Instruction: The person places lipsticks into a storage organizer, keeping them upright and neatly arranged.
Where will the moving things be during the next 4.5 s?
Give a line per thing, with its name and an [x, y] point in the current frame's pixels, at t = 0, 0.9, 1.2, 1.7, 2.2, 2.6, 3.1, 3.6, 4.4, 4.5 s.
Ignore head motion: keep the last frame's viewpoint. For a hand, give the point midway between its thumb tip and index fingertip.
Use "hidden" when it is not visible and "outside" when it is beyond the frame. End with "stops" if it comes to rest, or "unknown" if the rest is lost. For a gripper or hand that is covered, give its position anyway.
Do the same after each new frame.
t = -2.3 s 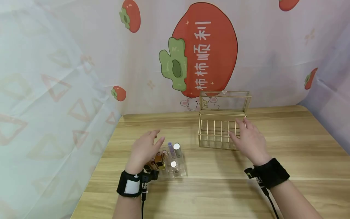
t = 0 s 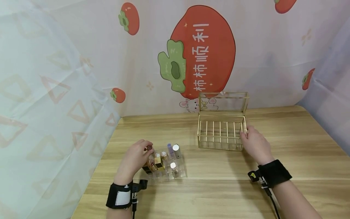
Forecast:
slim clear and silver lipstick: [150, 151] [151, 147] [151, 144] [154, 140] [163, 138] [179, 141] [194, 143] [196, 143] [197, 140] [198, 140]
left hand: [150, 150] [148, 144] [147, 142] [147, 138] [156, 139] [170, 143] [185, 145] [186, 146] [187, 145] [185, 143]
right hand: [243, 130] [243, 131] [244, 129] [231, 128] [210, 137] [204, 140] [199, 141] [201, 141] [202, 138] [202, 138]

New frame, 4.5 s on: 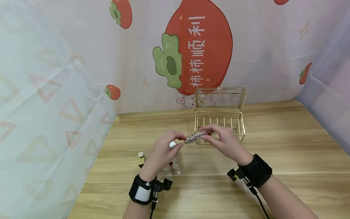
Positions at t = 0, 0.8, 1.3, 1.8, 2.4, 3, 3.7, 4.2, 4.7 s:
slim clear and silver lipstick: [195, 137] [206, 126] [215, 121] [229, 117] [237, 117] [237, 118] [236, 120] stops
left hand: [182, 141] [173, 142] [173, 146] stops
right hand: [199, 135] [210, 124] [219, 118] [230, 113] [236, 112] [234, 114] [232, 115] [232, 115] [231, 117]

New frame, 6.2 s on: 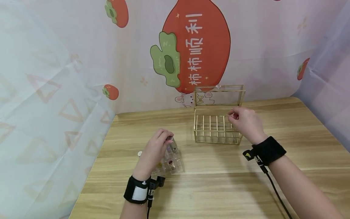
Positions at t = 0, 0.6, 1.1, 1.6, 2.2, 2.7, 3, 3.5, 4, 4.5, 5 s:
silver lipstick with round flat cap: [172, 142] [180, 142] [190, 143] [192, 141] [204, 127] [220, 116] [227, 113] [232, 117] [230, 121] [228, 122] [228, 125]
left hand: [170, 140] [176, 138] [186, 141] [190, 142] [169, 134] [163, 145] [162, 148] stops
right hand: [227, 117] [206, 126] [190, 143] [190, 146] [202, 133] [216, 120] [224, 118] [229, 121] [228, 124] stops

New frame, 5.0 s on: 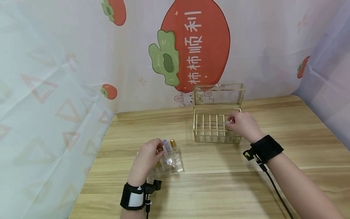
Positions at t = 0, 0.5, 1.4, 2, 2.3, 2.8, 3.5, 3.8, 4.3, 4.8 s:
slim rose-gold lipstick: [161, 153] [160, 150] [167, 142] [182, 140] [187, 138] [189, 137] [191, 135] [198, 128] [213, 120] [221, 118]
left hand: [161, 150] [160, 147] [164, 139] [173, 139] [175, 138] [177, 139] [179, 140] [176, 143] [174, 153] [174, 158]
right hand: [226, 123] [224, 121] [205, 132] [193, 139] [191, 139] [192, 139] [195, 132] [201, 127] [211, 118] [219, 117]

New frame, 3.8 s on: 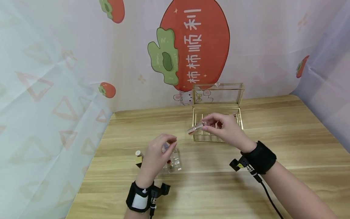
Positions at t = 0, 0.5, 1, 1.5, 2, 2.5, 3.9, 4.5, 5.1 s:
slim rose-gold lipstick: [197, 128] [212, 120] [220, 118] [223, 118] [222, 120] [221, 121] [220, 124] hidden hidden
clear-cased red and gold lipstick: [170, 165] [170, 165] [170, 165] [170, 165] [170, 164] [170, 164] [169, 162] [175, 158] [182, 147]
left hand: [175, 142] [173, 152] [173, 157] [172, 160] [171, 162] [170, 163] [168, 158] [169, 152] [172, 142]
right hand: [200, 126] [210, 117] [218, 116] [220, 116] [218, 118] [217, 120] [217, 120] [208, 125] [194, 139]

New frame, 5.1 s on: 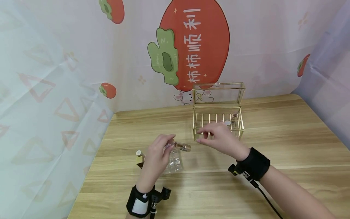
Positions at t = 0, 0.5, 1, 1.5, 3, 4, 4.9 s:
clear-cased red and gold lipstick: [182, 147] [190, 145] [193, 144] [204, 129] [237, 115] [236, 120] [236, 122]
left hand: [172, 142] [181, 142] [185, 143] [175, 143] [153, 155] stops
right hand: [194, 139] [186, 147] [187, 149] [196, 134] [233, 118] [233, 123] [234, 124]

